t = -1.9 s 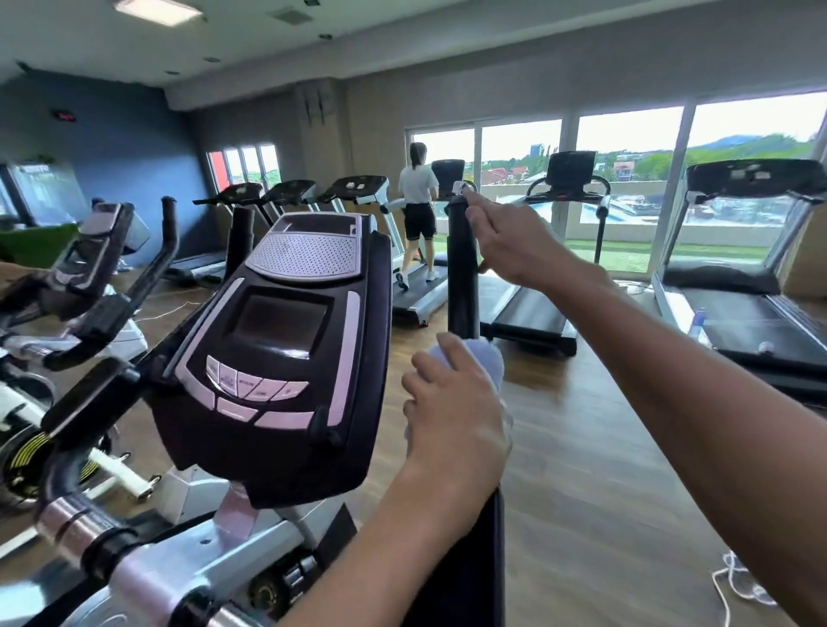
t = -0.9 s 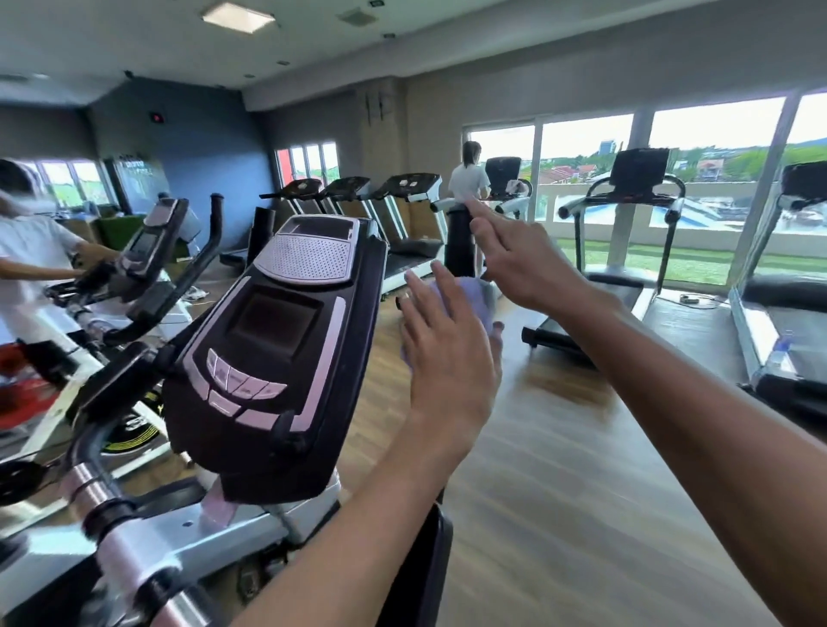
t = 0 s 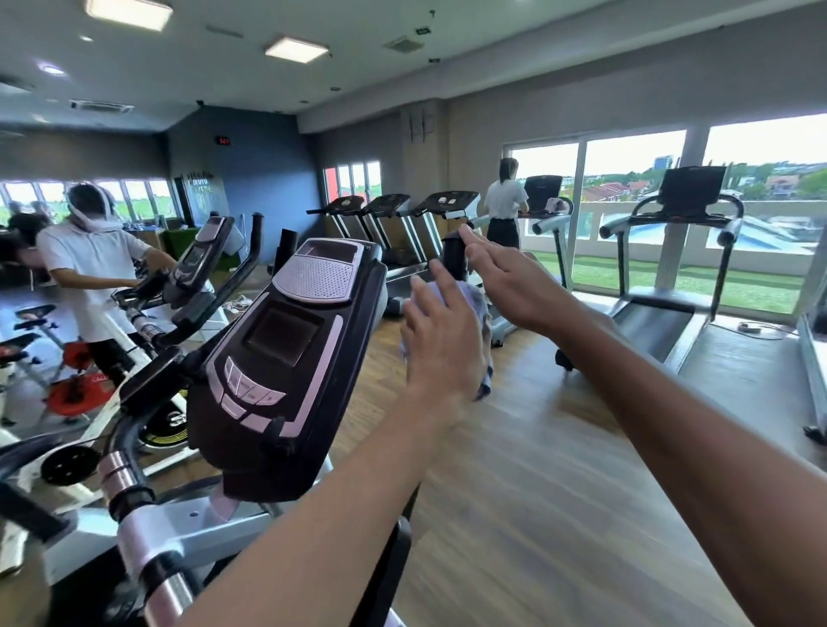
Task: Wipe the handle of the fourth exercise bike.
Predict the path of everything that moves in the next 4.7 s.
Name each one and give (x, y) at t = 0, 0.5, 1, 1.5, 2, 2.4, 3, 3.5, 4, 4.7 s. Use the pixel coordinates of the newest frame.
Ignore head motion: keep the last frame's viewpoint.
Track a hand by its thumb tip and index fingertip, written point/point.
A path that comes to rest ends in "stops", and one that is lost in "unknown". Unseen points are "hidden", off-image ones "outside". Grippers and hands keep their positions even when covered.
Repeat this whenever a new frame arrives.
light blue cleaning cloth: (459, 317) (431, 404) (393, 474) (366, 499) (336, 564) (319, 559) (304, 575) (321, 548) (327, 542) (318, 559)
left hand: (481, 327)/(429, 270) (447, 403)/(414, 362) (423, 478)/(385, 417) (386, 507)/(371, 446) (359, 579)/(355, 471) (360, 595)/(374, 501) (344, 615)/(356, 529) (350, 558)/(370, 485) (353, 537)/(372, 484) (357, 540)/(372, 485)
right hand: (469, 246)/(461, 227) (469, 245)/(464, 230) (447, 403)/(428, 387) (439, 445)/(424, 428) (426, 450)/(423, 428) (435, 464)/(418, 447) (446, 471)/(409, 452) (442, 464)/(395, 452) (438, 464)/(407, 447) (435, 460)/(404, 453)

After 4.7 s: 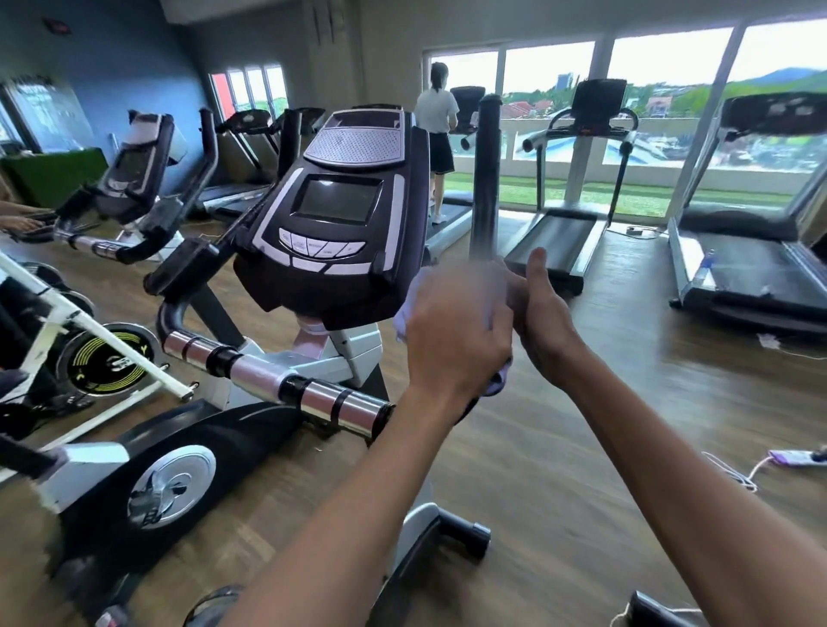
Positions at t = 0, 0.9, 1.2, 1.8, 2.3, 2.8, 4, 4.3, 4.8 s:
light blue cleaning cloth: (452, 326) (478, 293) (495, 294) (465, 350) (383, 400) (398, 400) (333, 409) (437, 398) (423, 332)
left hand: (492, 297)/(479, 276) (536, 282)/(528, 290) (544, 331)/(543, 335) (486, 354)/(483, 323) (394, 380)/(403, 360) (409, 368)/(408, 357) (336, 391)/(312, 378) (485, 383)/(417, 364) (430, 306)/(419, 311)
right hand: (529, 246)/(481, 267) (649, 279)/(574, 284) (635, 271)/(569, 279) (569, 267)/(515, 282) (429, 286)/(439, 267) (436, 302)/(457, 266) (473, 331)/(461, 308) (499, 293)/(485, 286) (498, 259)/(505, 298)

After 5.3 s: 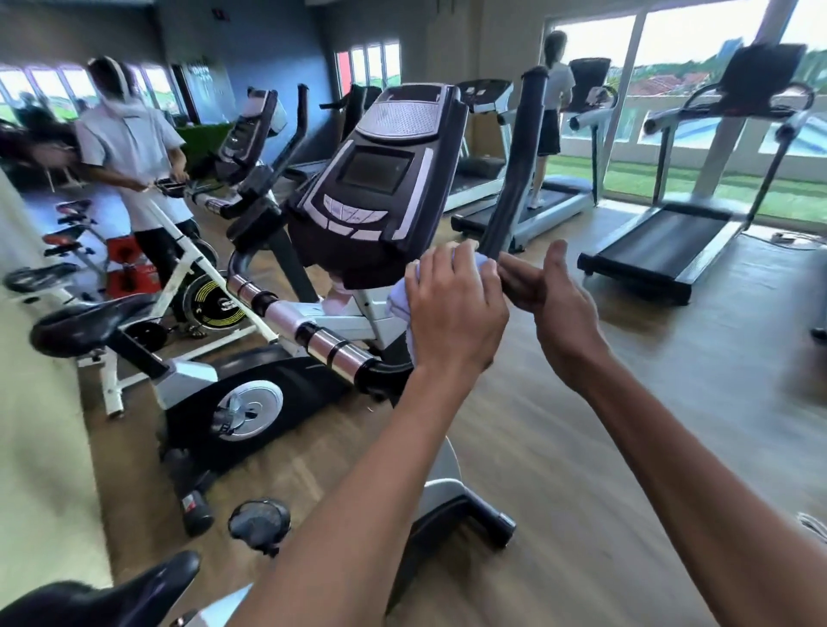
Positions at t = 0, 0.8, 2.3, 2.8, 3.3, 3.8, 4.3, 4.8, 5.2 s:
light blue cleaning cloth: (433, 295) (331, 329) (285, 297) (300, 293) (272, 292) (282, 302) (280, 301) (257, 290) (272, 297)
left hand: (479, 263)/(462, 250) (325, 300)/(333, 288) (306, 312)/(311, 291) (308, 303)/(310, 305) (277, 306)/(280, 299) (313, 297)/(314, 292) (300, 281)/(303, 298) (280, 267)/(283, 288) (301, 269)/(303, 293)
right hand: (548, 241)/(495, 263) (443, 253)/(441, 230) (309, 338)/(330, 342) (316, 341)/(341, 351) (313, 333)/(340, 344) (307, 335)/(338, 348) (311, 336)/(337, 350) (294, 334)/(326, 341) (293, 333)/(329, 342)

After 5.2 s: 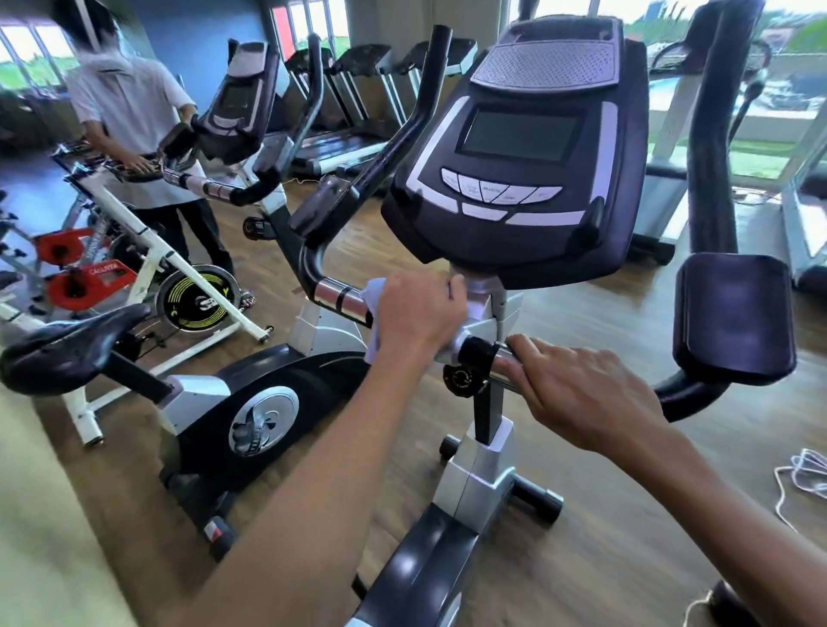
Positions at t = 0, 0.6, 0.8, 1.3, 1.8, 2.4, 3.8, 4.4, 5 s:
light blue cleaning cloth: (403, 308) (438, 319) (419, 306) (454, 320) (511, 329) (613, 374) (627, 397) (675, 411) (685, 316)
left hand: (445, 270)/(439, 298) (485, 316)/(472, 319) (457, 266)/(440, 294) (497, 300)/(493, 320) (574, 325)/(555, 306) (672, 367)/(631, 353) (641, 367)/(618, 350) (679, 363)/(645, 360) (757, 238)/(706, 247)
right hand: (503, 361)/(517, 362) (499, 360)/(518, 365) (504, 356)/(517, 358) (697, 305)/(729, 253) (717, 330)/(717, 267) (756, 331)/(708, 271) (759, 363)/(686, 304) (802, 311)/(782, 247) outside/(776, 265)

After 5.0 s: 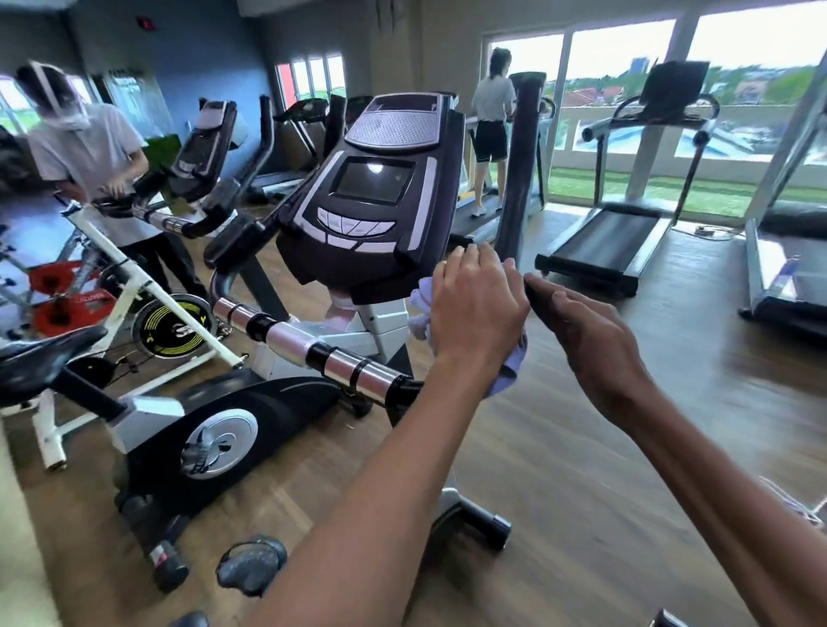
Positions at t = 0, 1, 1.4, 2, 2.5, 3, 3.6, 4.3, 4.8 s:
light blue cleaning cloth: (465, 323) (476, 313) (445, 389) (503, 309) (506, 331) (407, 374) (345, 366) (316, 353) (292, 339)
left hand: (499, 260)/(483, 268) (499, 252)/(488, 280) (449, 332)/(443, 346) (534, 263)/(511, 249) (524, 282)/(513, 308) (441, 352)/(434, 340) (345, 332)/(348, 340) (300, 309)/(309, 301) (295, 315)/(306, 310)
right hand: (550, 304)/(522, 282) (542, 317)/(525, 283) (554, 313)/(530, 292) (595, 301)/(560, 301) (575, 306)/(538, 299) (466, 299)/(478, 248) (481, 331)/(488, 287) (359, 364)/(359, 342) (354, 368)/(369, 358)

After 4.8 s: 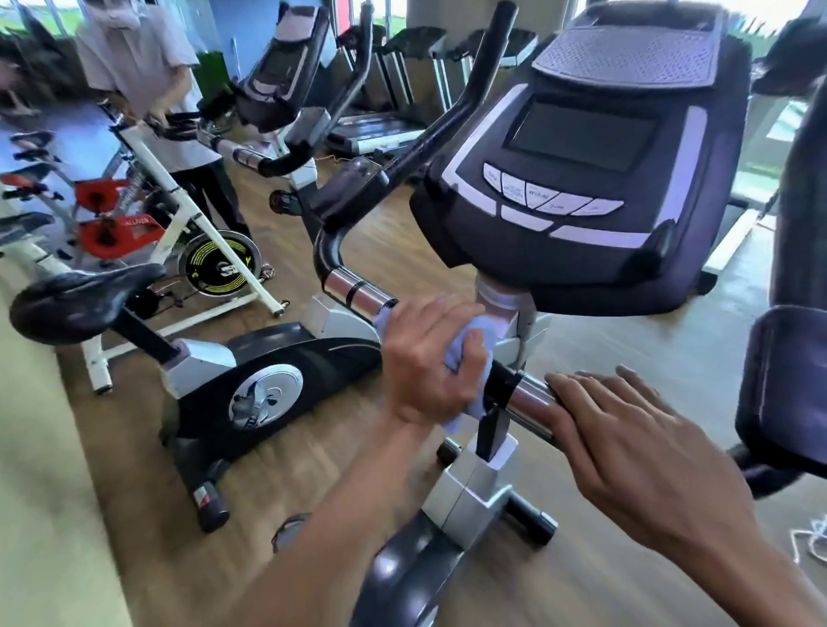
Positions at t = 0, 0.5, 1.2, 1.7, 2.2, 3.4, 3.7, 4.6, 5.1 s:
light blue cleaning cloth: (459, 352) (446, 359) (474, 324) (467, 330) (464, 339) (628, 411) (628, 476) outside (775, 501)
left hand: (473, 323)/(476, 312) (503, 304)/(479, 318) (495, 327)/(476, 311) (495, 311)/(470, 319) (491, 300)/(468, 314) (705, 422)/(675, 449) (704, 397)/(650, 424) (734, 590)/(766, 624) (742, 437)/(767, 468)
right hand: (559, 414)/(558, 392) (550, 400)/(560, 408) (560, 404)/(566, 406) (556, 407)/(566, 400) (585, 411)/(567, 395) (785, 377)/(825, 307) (778, 376)/(811, 308) outside (774, 455)/(725, 468)

